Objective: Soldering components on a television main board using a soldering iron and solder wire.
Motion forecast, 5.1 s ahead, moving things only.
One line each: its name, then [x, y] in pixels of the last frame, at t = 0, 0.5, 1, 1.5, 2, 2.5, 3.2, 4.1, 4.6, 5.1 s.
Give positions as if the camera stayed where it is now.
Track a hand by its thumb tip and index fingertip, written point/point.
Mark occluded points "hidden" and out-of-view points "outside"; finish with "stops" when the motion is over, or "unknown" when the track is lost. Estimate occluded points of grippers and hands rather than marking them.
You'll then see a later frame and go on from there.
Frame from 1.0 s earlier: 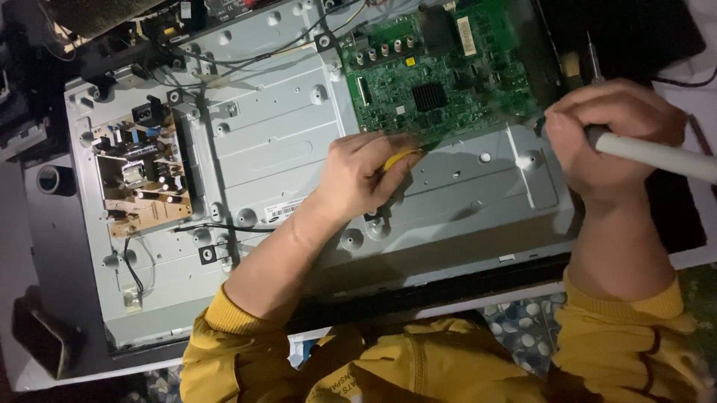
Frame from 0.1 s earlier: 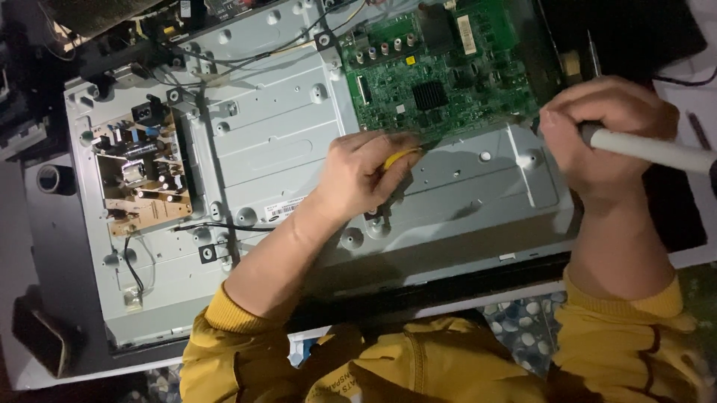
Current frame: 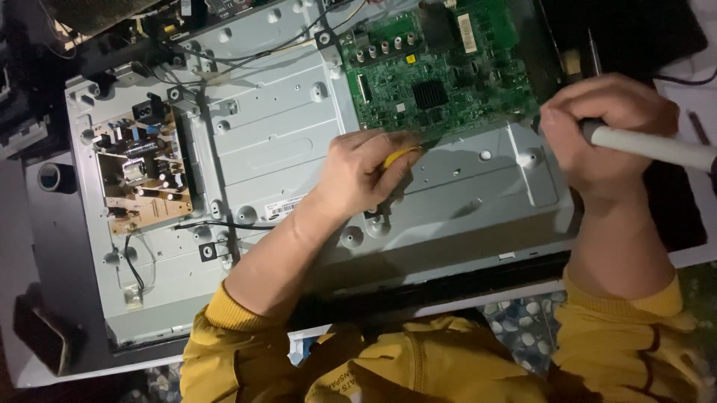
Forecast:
soldering iron with white handle: [633, 143] [673, 127] [664, 130] [655, 130] [653, 128] [651, 130] [640, 129] [640, 127] [636, 129] [631, 128]
yellow solder wire spool: [399, 156] [399, 149] [402, 147] [407, 142] [410, 140] [410, 141] [404, 140] stops
left hand: [413, 153]/[416, 143] [413, 147]/[413, 137] [416, 148]/[414, 134] [423, 143]/[421, 129] [424, 140]/[424, 127] [424, 141]/[424, 125] [420, 138]/[418, 123] stops
right hand: [547, 93]/[546, 120] [600, 78]/[601, 103] [584, 79]/[595, 107] [577, 77]/[586, 103] [569, 89]/[578, 105] [567, 87]/[575, 104] [549, 90]/[556, 97] [557, 82]/[563, 92] [550, 84]/[559, 95] [547, 82]/[555, 100]

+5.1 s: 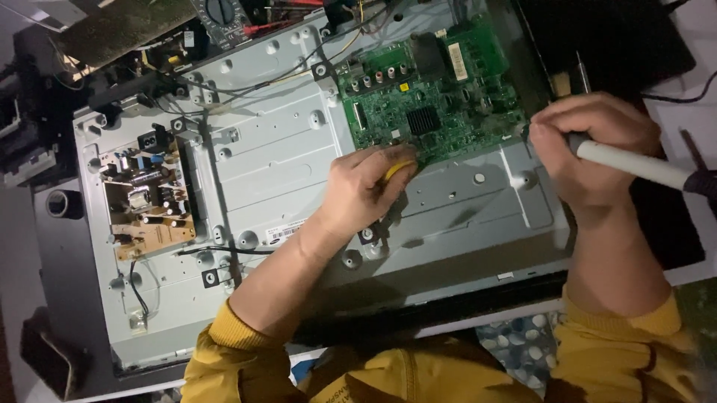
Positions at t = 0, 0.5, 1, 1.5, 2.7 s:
soldering iron with white handle: [617, 158] [646, 153] [664, 142] [658, 133] [646, 127]
yellow solder wire spool: [399, 169] [397, 167] [410, 142] [429, 110] [423, 113]
left hand: [411, 167]/[410, 154] [411, 165]/[409, 151] [429, 140]/[430, 124] [448, 110]/[448, 94] [438, 114]/[440, 95]
right hand: [535, 113]/[543, 130] [572, 99]/[567, 114] [591, 88]/[590, 114] [583, 82]/[587, 104] [569, 77]/[577, 97]

